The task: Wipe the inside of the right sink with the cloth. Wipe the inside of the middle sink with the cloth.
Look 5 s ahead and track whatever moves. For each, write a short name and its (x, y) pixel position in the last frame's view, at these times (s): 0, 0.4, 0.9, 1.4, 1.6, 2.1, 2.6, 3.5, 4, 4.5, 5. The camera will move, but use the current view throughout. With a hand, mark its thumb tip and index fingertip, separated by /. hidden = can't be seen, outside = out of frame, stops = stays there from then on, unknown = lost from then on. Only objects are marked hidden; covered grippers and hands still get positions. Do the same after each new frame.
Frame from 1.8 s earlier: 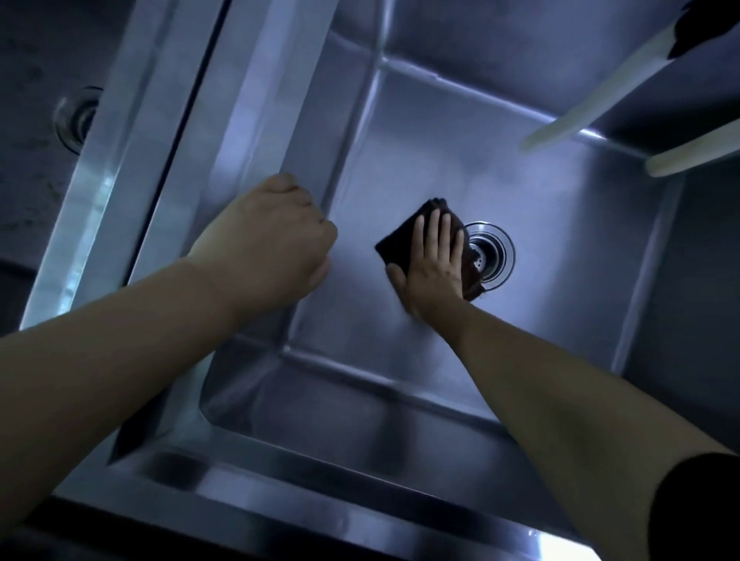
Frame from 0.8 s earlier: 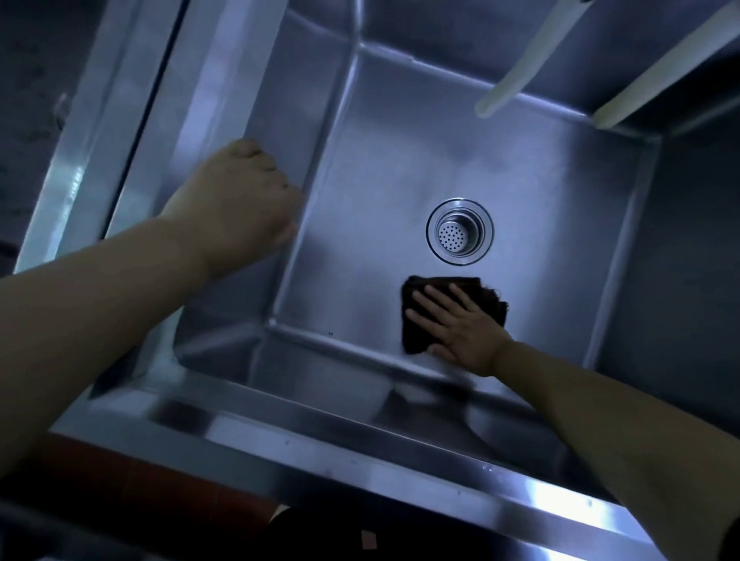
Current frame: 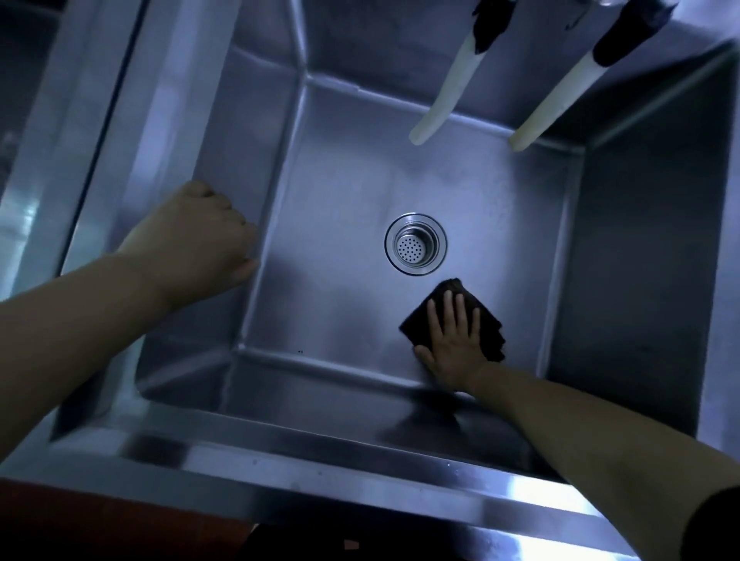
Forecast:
dark brown cloth: (453, 322) (491, 277) (471, 346) (307, 295) (299, 315) (430, 331) (500, 357) (385, 308) (419, 344) (14, 431) outside
left hand: (228, 263)/(210, 249) (264, 270)/(227, 259) (245, 270)/(217, 253) (257, 262)/(229, 249) (257, 264)/(229, 249) (244, 275)/(238, 268) (319, 330)/(308, 321) (276, 327)/(267, 335) (203, 387)/(181, 396) outside outside
right hand: (415, 343)/(434, 300) (456, 294)/(468, 252) (452, 388)/(451, 345) (284, 325)/(268, 290) (281, 346)/(255, 320) (416, 366)/(398, 335) (453, 374)/(492, 342) (377, 320)/(347, 304) (424, 332)/(396, 306) (35, 424)/outside outside

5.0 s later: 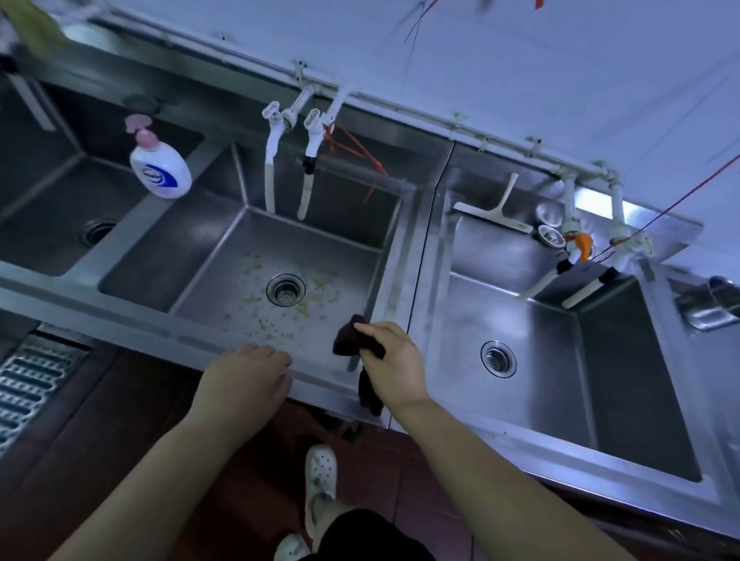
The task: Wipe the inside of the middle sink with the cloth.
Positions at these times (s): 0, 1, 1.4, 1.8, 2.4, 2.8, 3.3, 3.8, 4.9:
dark brown cloth: (361, 356) (310, 316) (321, 310) (338, 285) (323, 313) (347, 272) (338, 301) (353, 259) (327, 275)
left hand: (275, 393)/(275, 386) (228, 280)/(225, 287) (237, 283)/(235, 286) (223, 296)/(231, 284) (204, 289)/(208, 283) (197, 298)/(206, 285) (211, 298)/(220, 272) (214, 282)/(215, 281) (207, 309)/(223, 275)
right hand: (365, 352)/(355, 325) (302, 325)/(301, 310) (303, 312)/(317, 298) (316, 293)/(334, 276) (304, 308)/(326, 295) (331, 269)/(344, 257) (323, 294)/(344, 290) (342, 255)/(364, 250) (309, 277)/(322, 261)

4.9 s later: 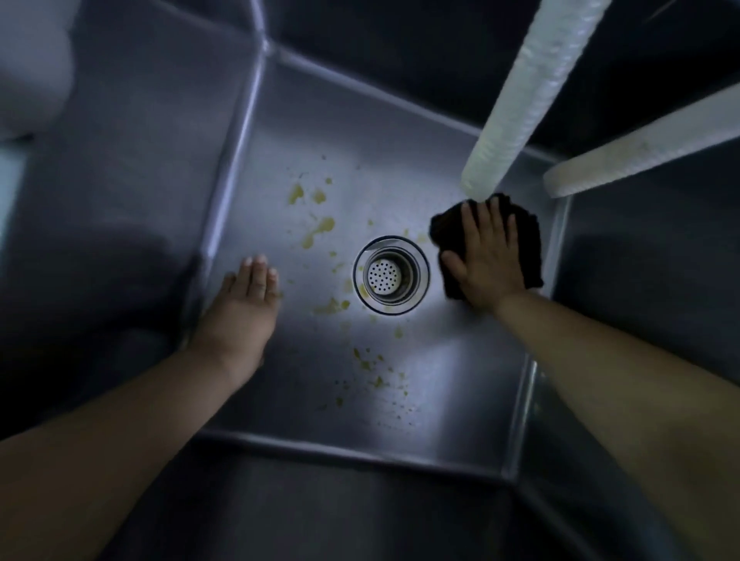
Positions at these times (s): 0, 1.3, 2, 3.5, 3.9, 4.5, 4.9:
dark brown cloth: (486, 245) (445, 234) (434, 323) (408, 142) (331, 159) (323, 288) (322, 290)
left hand: (256, 347)/(268, 263) (254, 351)/(264, 264) (252, 337)/(267, 265) (248, 312)/(254, 262) (256, 332)/(265, 256) (290, 348)/(309, 299) (296, 379)/(298, 302)
right hand: (447, 252)/(466, 206) (409, 237)/(426, 194) (412, 365)/(399, 318) (362, 130)/(415, 108) (288, 178)/(303, 126) (332, 310)/(337, 254) (330, 303)/(335, 253)

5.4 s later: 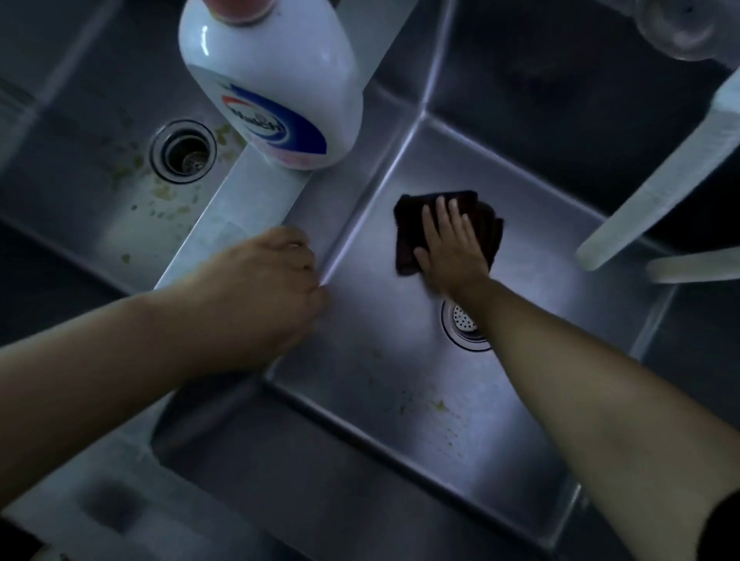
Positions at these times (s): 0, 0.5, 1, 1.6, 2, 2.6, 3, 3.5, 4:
dark brown cloth: (446, 231) (420, 202) (410, 391) (382, 289) (331, 355) (458, 425) (425, 314) (455, 429) (462, 403)
left hand: (311, 314)/(294, 310) (311, 328)/(292, 315) (305, 340)/(293, 319) (294, 315)/(283, 315) (295, 314)/(281, 312) (336, 384)/(310, 378) (356, 358)/(346, 338) (353, 366)/(343, 352) (358, 383)/(357, 364)
right hand: (419, 248)/(429, 208) (387, 216)/(394, 177) (390, 426)/(377, 386) (347, 311)/(350, 265) (302, 395)/(282, 361) (430, 465)/(425, 413) (394, 339)/(394, 298) (438, 478)/(418, 433) (430, 444)/(427, 389)

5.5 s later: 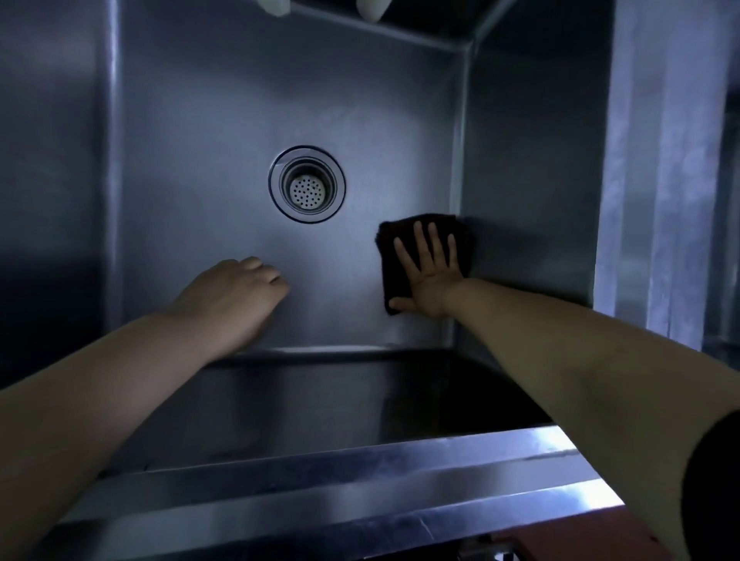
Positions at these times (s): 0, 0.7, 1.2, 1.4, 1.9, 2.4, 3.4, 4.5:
dark brown cloth: (422, 257) (412, 231) (404, 283) (415, 207) (340, 137) (336, 179) (325, 164) (334, 167)
left hand: (271, 310)/(284, 288) (272, 301)/(279, 273) (238, 279)/(254, 247) (243, 257)/(254, 186) (236, 251)/(248, 182) (251, 228)/(281, 184) (250, 252)/(295, 188) (249, 265)/(295, 184)
right hand: (389, 305)/(398, 239) (359, 238)/(413, 210) (358, 255)/(419, 259) (366, 206)/(418, 175) (303, 165)/(302, 114) (288, 195)/(293, 181) (310, 209)/(294, 181) (303, 199)/(299, 194)

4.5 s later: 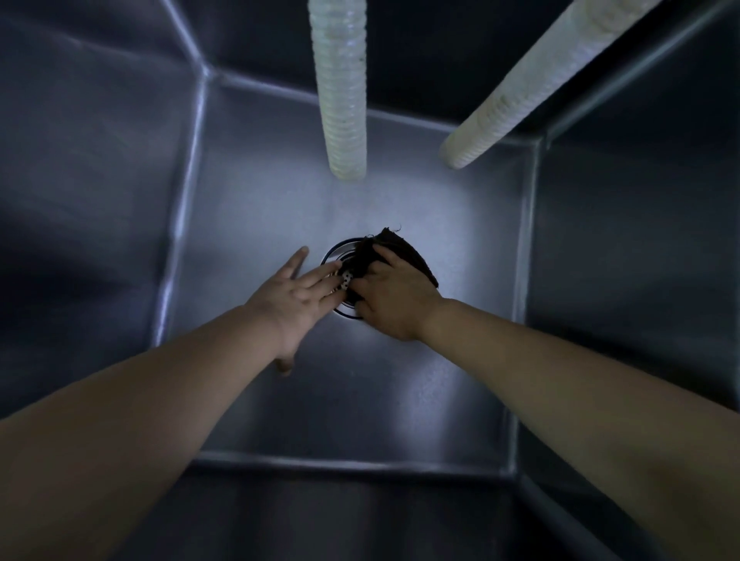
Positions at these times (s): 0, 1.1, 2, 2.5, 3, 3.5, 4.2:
dark brown cloth: (388, 264) (415, 296) (291, 155) (477, 184) (386, 362) (337, 185) (376, 357)
left hand: (290, 366)/(346, 279) (289, 368)/(339, 271) (293, 369)/(337, 262) (291, 365)/(330, 263) (228, 343)/(221, 265) (226, 332)/(200, 257) (213, 332)/(202, 288)
right hand: (353, 298)/(350, 287) (383, 330)/(385, 311) (251, 192)/(258, 153) (444, 197)/(452, 157) (371, 425)/(362, 369) (307, 222)/(302, 172) (352, 407)/(349, 358)

